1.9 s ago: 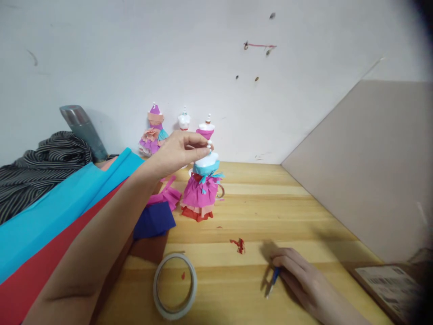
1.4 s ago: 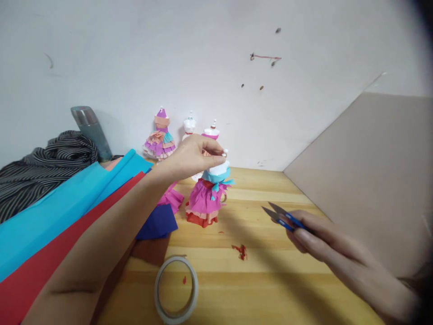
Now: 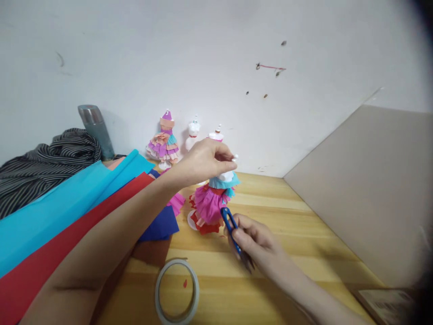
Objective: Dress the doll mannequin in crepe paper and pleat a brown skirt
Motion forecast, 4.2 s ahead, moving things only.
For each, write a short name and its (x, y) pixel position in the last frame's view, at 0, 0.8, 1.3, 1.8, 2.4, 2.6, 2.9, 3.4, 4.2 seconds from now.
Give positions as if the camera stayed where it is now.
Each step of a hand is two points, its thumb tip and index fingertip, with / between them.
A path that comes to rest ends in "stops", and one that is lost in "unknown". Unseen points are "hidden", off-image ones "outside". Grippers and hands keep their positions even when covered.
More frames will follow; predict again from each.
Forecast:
blue thread snips: (236, 239) (259, 201) (258, 201) (248, 173) (246, 171) (246, 172) (245, 170) (243, 169) (238, 168)
left hand: (232, 166)/(232, 166) (236, 164)/(233, 169) (200, 171)/(204, 174) (207, 185)/(202, 192) (209, 177)/(210, 177) (211, 178)/(215, 172) (209, 180)/(213, 174) (212, 177)/(214, 172) (211, 175)/(218, 174)
right hand: (233, 231)/(234, 243) (266, 195)/(261, 195) (263, 193)/(260, 194) (249, 174)/(244, 171) (249, 171)/(239, 169) (247, 171)/(240, 169) (248, 170)/(240, 168) (246, 168)/(236, 167) (243, 165)/(234, 164)

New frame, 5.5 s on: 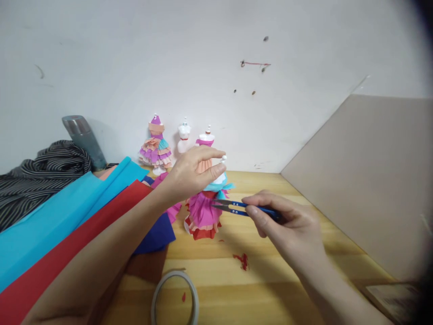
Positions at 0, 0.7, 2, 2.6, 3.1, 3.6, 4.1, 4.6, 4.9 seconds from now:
doll mannequin in turquoise and magenta paper dress: (208, 199) (205, 199) (205, 207) (205, 207) (205, 207) (210, 211) stops
blue thread snips: (245, 209) (243, 203) (240, 213) (238, 221) (221, 232) (231, 239) (229, 233) (236, 227) (259, 240)
left hand: (223, 166)/(227, 161) (223, 167)/(222, 176) (226, 171)/(215, 173) (226, 169)/(211, 175) (225, 166)/(210, 177) (206, 191)/(220, 180) (211, 199)/(221, 176) (204, 191)/(221, 176) (201, 190)/(220, 169)
right hand: (247, 206)/(243, 208) (249, 200)/(242, 201) (251, 218)/(239, 212) (244, 226)/(232, 209) (218, 239)/(211, 224) (229, 246)/(213, 222) (218, 236)/(207, 219) (228, 232)/(218, 220) (247, 234)/(248, 243)

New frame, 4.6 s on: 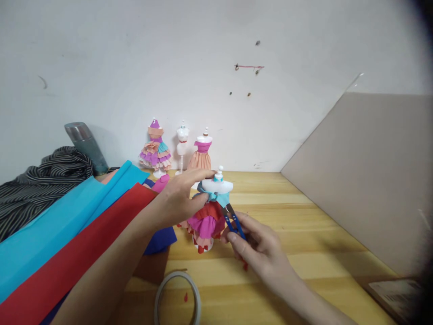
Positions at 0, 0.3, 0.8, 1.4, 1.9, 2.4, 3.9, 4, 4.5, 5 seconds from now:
blue thread snips: (234, 226) (257, 238) (247, 215) (247, 204) (250, 196) (252, 200) (243, 209) stops
left hand: (202, 191)/(218, 176) (200, 191)/(217, 170) (203, 192)/(217, 167) (219, 197)/(220, 173) (217, 197)/(218, 172) (208, 193)/(211, 194) (207, 195)/(208, 201) (207, 194)/(208, 201) (207, 191)/(211, 196) (206, 193)/(215, 195)
right hand: (227, 231)/(217, 219) (245, 232)/(246, 241) (228, 197)/(218, 201) (228, 194)/(219, 200) (228, 190)/(231, 189) (230, 191)/(228, 192) (221, 198)/(226, 195) (221, 197)/(226, 195) (221, 199)/(224, 195) (219, 197)/(224, 199)

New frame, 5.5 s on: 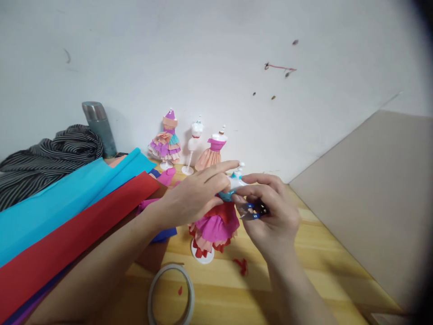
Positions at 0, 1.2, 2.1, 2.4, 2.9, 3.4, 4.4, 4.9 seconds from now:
doll mannequin in turquoise and magenta paper dress: (219, 211) (221, 211) (220, 211) (219, 212) (207, 211) (206, 211) (214, 213) (214, 214)
blue thread snips: (253, 211) (256, 214) (255, 216) (259, 219) (282, 222) (286, 220) (253, 207) (260, 210)
left hand: (222, 195)/(228, 198) (227, 191)/(224, 204) (227, 191)/(223, 194) (215, 188)/(221, 191) (222, 181)/(226, 185) (219, 178)/(222, 185) stops
right hand: (239, 195)/(237, 200) (239, 200)/(236, 203) (235, 201)/(236, 202) (238, 200)/(241, 196) (250, 205)/(240, 200) (247, 201)/(242, 192) (231, 199)/(232, 187) (236, 198)/(235, 190)

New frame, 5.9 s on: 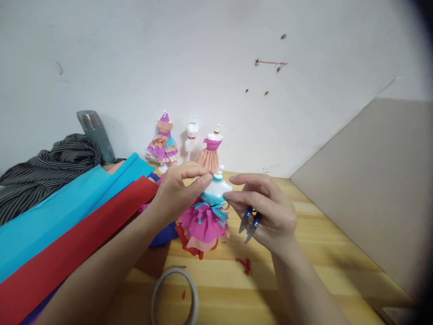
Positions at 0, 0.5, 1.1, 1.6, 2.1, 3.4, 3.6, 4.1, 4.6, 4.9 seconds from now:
blue thread snips: (252, 221) (253, 226) (247, 230) (265, 203) (263, 196) (251, 213) (249, 211) (253, 216) (252, 215) (245, 212)
left hand: (211, 177)/(214, 183) (212, 177)/(217, 185) (216, 181)/(218, 192) (215, 181)/(220, 188) (209, 189)/(211, 192) (207, 186)/(215, 188) (208, 186)/(216, 188) (207, 184)/(213, 190) (210, 182)/(211, 194) (210, 182)/(208, 195)
right hand: (234, 199)/(224, 202) (230, 203)/(223, 202) (233, 204)/(224, 204) (241, 189)/(232, 187) (240, 186)/(233, 181) (252, 219)/(234, 205) (248, 215)/(231, 201) (248, 220)/(239, 208) (245, 219)/(242, 214) (240, 216)/(238, 208)

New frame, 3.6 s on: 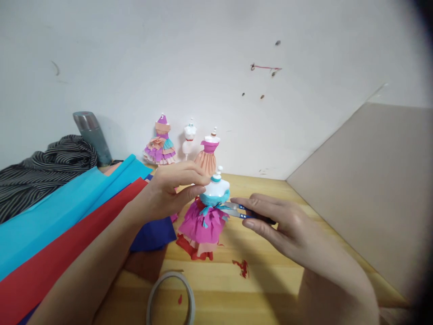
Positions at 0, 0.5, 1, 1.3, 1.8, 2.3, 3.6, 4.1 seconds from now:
blue thread snips: (245, 213) (249, 219) (248, 217) (241, 215) (239, 218) (231, 224) (276, 214) (253, 189)
left hand: (204, 188)/(212, 191) (204, 186)/(209, 193) (206, 185)/(207, 197) (206, 185)/(205, 198) (205, 184)/(204, 198) (204, 187)/(207, 196) (201, 185)/(210, 190) (201, 181)/(212, 183)
right hand: (244, 218)/(227, 204) (244, 222)/(235, 211) (241, 222)/(239, 216) (236, 219)/(234, 211) (234, 222)/(232, 212) (227, 227)/(223, 214) (257, 217)/(252, 203) (235, 189)/(226, 185)

